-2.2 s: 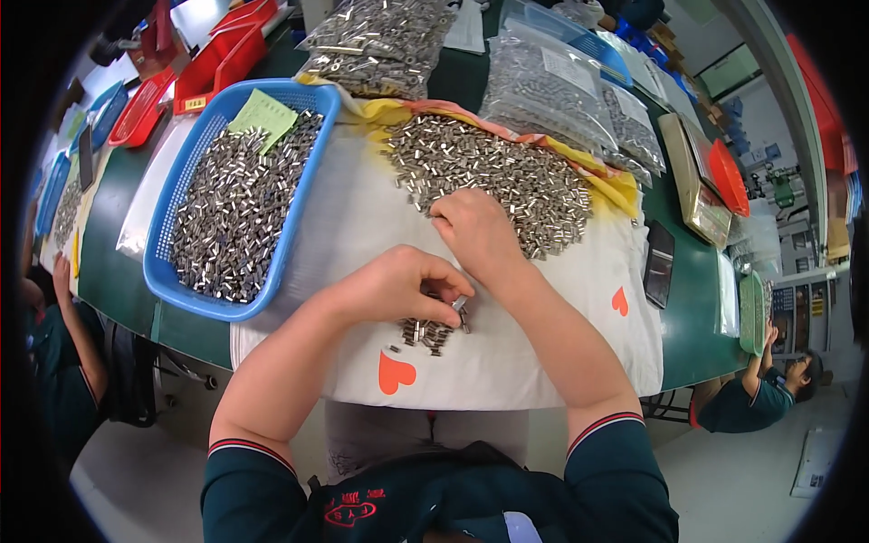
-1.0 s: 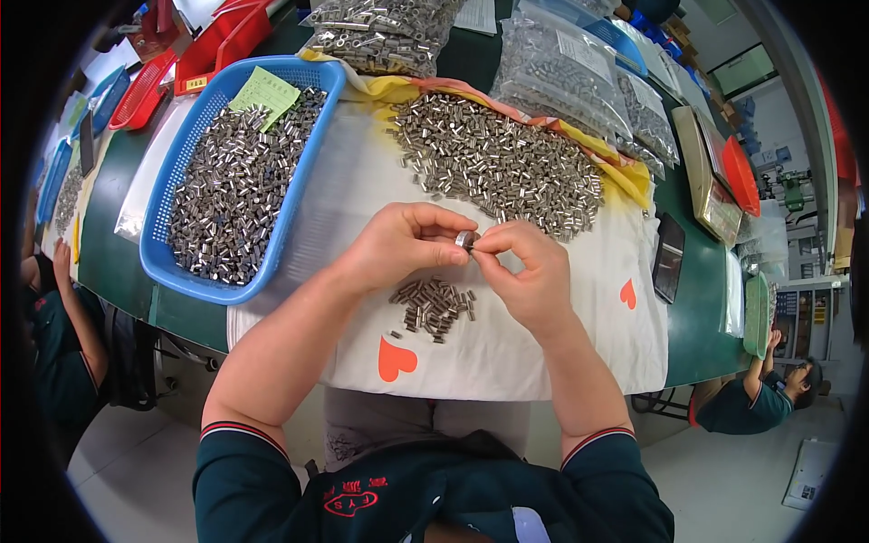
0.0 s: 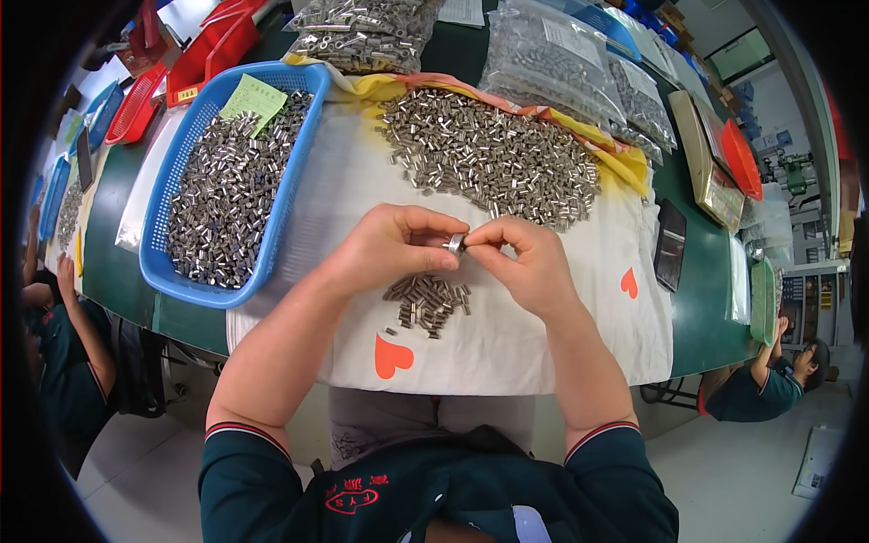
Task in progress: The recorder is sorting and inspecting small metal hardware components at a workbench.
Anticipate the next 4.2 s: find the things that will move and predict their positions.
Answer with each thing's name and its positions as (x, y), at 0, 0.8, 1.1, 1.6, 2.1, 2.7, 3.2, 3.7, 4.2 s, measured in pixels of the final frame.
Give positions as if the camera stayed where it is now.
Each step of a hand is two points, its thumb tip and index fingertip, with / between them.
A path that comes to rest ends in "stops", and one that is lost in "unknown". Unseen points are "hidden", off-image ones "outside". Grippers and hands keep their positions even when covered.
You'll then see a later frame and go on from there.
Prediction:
round silver ring gauge: (456, 243) (465, 260) (458, 239) (459, 249) (461, 255) (457, 238) (457, 246) (457, 248) (455, 236)
small metal sleeve: hidden (476, 208) (466, 240) (466, 250) hidden hidden hidden hidden hidden
small metal sleeve: hidden hidden hidden hidden (468, 206) (465, 239) (449, 248) hidden hidden
left hand: (451, 258)/(462, 228) (454, 284)/(468, 254) (453, 254)/(463, 226) (457, 263)/(464, 234) (458, 276)/(466, 248) (453, 252)/(461, 226) (456, 262)/(462, 234) (455, 267)/(463, 240) (453, 252)/(460, 225)
right hand: (474, 250)/(477, 241) (482, 220)/(481, 215) (476, 250)/(476, 242) (476, 253)/(479, 242) (479, 220)/(476, 217) (476, 248)/(474, 240) (476, 255)/(477, 242) (485, 220)/(486, 216) (479, 245)/(476, 237)

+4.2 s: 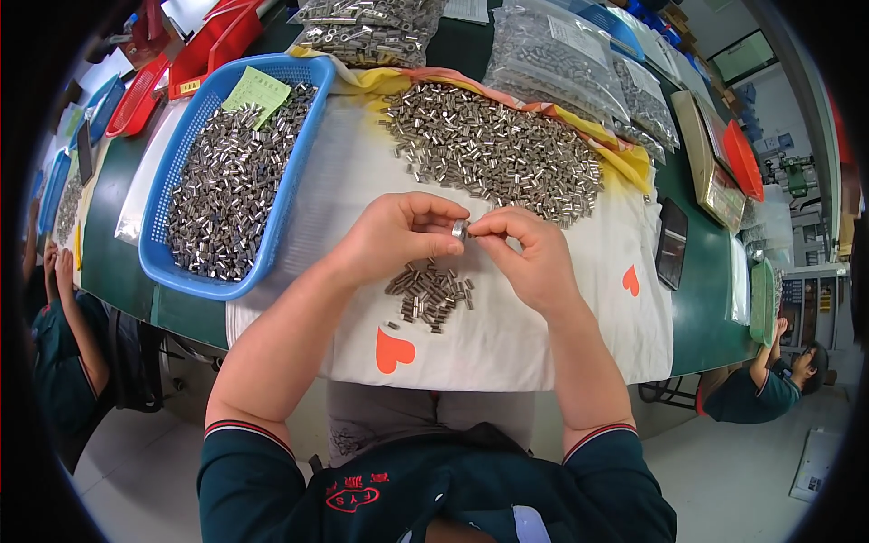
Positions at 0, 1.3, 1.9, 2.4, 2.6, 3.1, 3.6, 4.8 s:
round silver ring gauge: (459, 229) (462, 245) (463, 240) (467, 250) (467, 246) (454, 233) (453, 245) (457, 266)
small metal sleeve: hidden hidden hidden hidden (492, 215) (464, 236) (461, 248) hidden
left hand: (457, 246)/(464, 219) (454, 264)/(466, 236) (457, 256)/(466, 225) (463, 267)/(469, 240) (463, 265)/(470, 236) (449, 245)/(458, 219) (452, 256)/(460, 231) (458, 281)/(462, 254)
right hand: (483, 239)/(480, 231) (510, 228)/(510, 224) (478, 250)/(480, 245) (505, 219)/(514, 220) (497, 220)/(509, 222) (477, 243)/(473, 236) (473, 253)/(476, 241) (485, 224)/(484, 221)

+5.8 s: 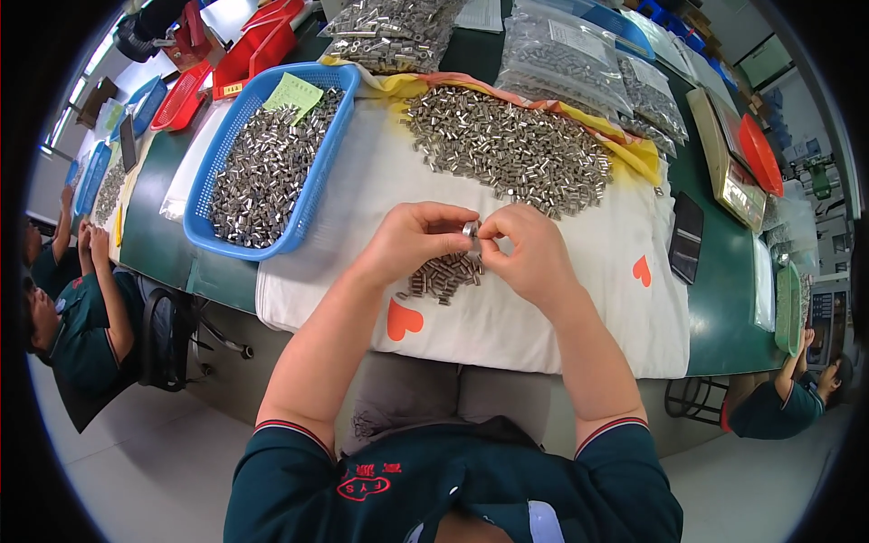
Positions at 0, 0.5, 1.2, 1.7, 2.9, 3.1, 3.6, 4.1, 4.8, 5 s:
small metal sleeve: hidden hidden (510, 200) (472, 231) hidden hidden hidden hidden hidden hidden
small metal sleeve: hidden hidden hidden hidden hidden (499, 199) (481, 220) (477, 224) hidden hidden
left hand: (467, 244)/(473, 218) (474, 252)/(478, 228) (464, 235)/(468, 210) (463, 240)/(466, 216) (479, 243)/(482, 221) (479, 241)/(483, 221) (467, 231)/(473, 205) stops
right hand: (484, 243)/(489, 237) (519, 219)/(525, 211) (515, 210)/(515, 207) (480, 239)/(480, 228) (503, 202)/(502, 195) (507, 202)/(508, 199) (492, 227)/(491, 222) (489, 233)/(492, 224) (505, 197)/(508, 196) (496, 218)/(496, 211)

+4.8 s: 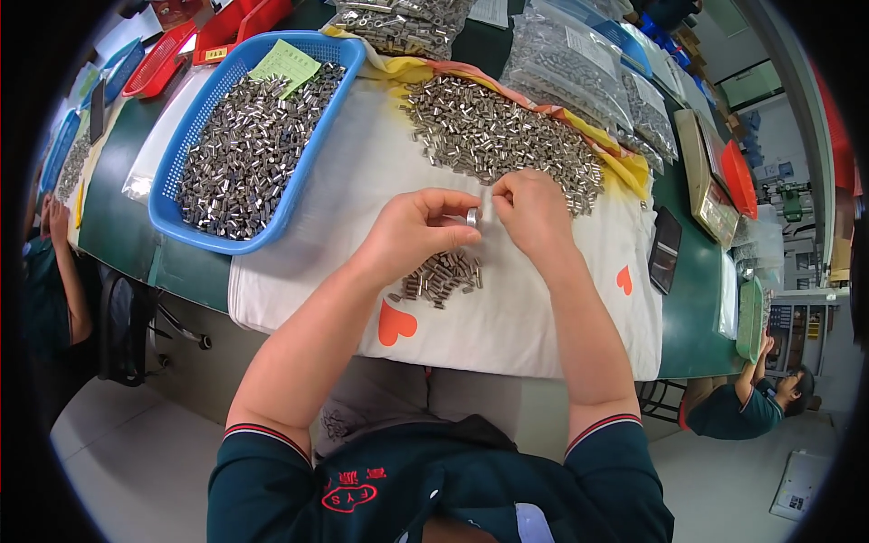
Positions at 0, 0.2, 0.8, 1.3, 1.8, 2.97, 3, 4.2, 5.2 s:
round silver ring gauge: (472, 217) (471, 216) (476, 233) (477, 236) (468, 217) (458, 199) (452, 194) (334, 236) (328, 277)
small metal sleeve: hidden (485, 215) (467, 231) hidden hidden hidden hidden hidden hidden
left hand: (470, 228)/(473, 204) (469, 233)/(473, 205) (473, 246)/(477, 218) (476, 252)/(482, 224) (465, 236)/(470, 205) (456, 219)/(461, 190) (451, 214)/(455, 184) (338, 253)/(330, 218) (331, 293)/(323, 255)
right hand: (499, 198)/(502, 197) (494, 220)/(494, 214) (491, 238)/(493, 228) (505, 208)/(503, 202) (491, 230)/(490, 221) (555, 270)/(554, 261) (563, 283)/(563, 273) (556, 283)/(551, 279) (547, 325)/(548, 316)

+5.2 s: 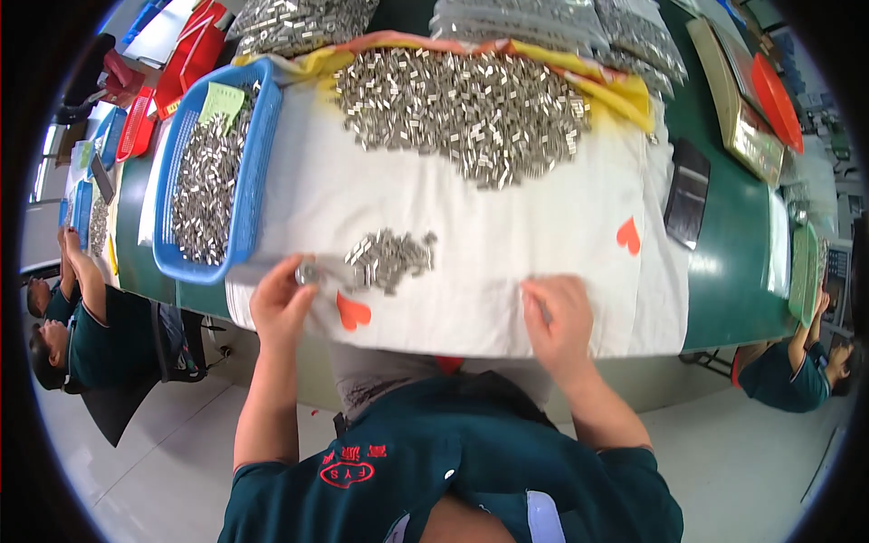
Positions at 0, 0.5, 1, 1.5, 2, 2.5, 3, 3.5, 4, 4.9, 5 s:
round silver ring gauge: (306, 274) (310, 286) (322, 244) (329, 250) (322, 269) (296, 286) (304, 260) (377, 200) (398, 177) (393, 210) (385, 212)
left hand: (311, 288)/(297, 257) (322, 297)/(306, 270) (331, 261)/(317, 231) (339, 267)/(327, 235) (333, 286)/(318, 253) (299, 299)/(287, 272) (307, 273)/(297, 246) (372, 221)/(375, 187) (397, 195)/(402, 168) (396, 228)/(398, 199) (387, 230)/(389, 196)
right hand: (530, 298)/(529, 289) (528, 300)/(526, 293) (555, 252)/(553, 246) (555, 252)/(555, 244) (551, 273)/(548, 265) (527, 308)/(526, 298) (536, 284)/(534, 277) (461, 244)/(455, 234) (448, 224)/(444, 212) (506, 172)/(499, 163) (509, 173)/(504, 166)

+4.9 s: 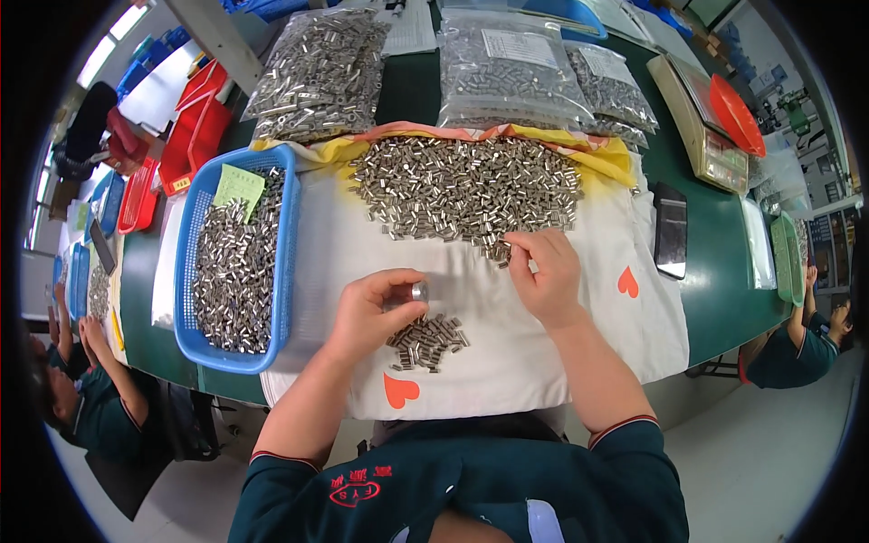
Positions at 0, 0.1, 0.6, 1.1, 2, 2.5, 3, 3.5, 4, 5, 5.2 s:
round silver ring gauge: (420, 292) (413, 295) (400, 289) (407, 261) (442, 301) (422, 244) (436, 260) (449, 278) (455, 287) (469, 329) (465, 302)
left hand: (424, 308)/(422, 281) (417, 311)/(415, 280) (401, 303)/(401, 272) (406, 276)/(405, 249) (433, 316)/(446, 292) (414, 247)/(424, 227) (435, 273)/(441, 246) (446, 292)/(450, 260) (453, 300)/(455, 272) (462, 347)/(472, 315) (460, 327)/(467, 298)
right hand: (518, 247)/(513, 241) (521, 248)/(516, 242) (505, 268)/(504, 266) (499, 270)/(498, 270) (490, 272)/(495, 270) (488, 256)/(491, 249) (493, 281)/(495, 272) (467, 286)/(465, 278) (471, 295)/(471, 286) (486, 260)/(488, 253) (486, 259)/(488, 254)

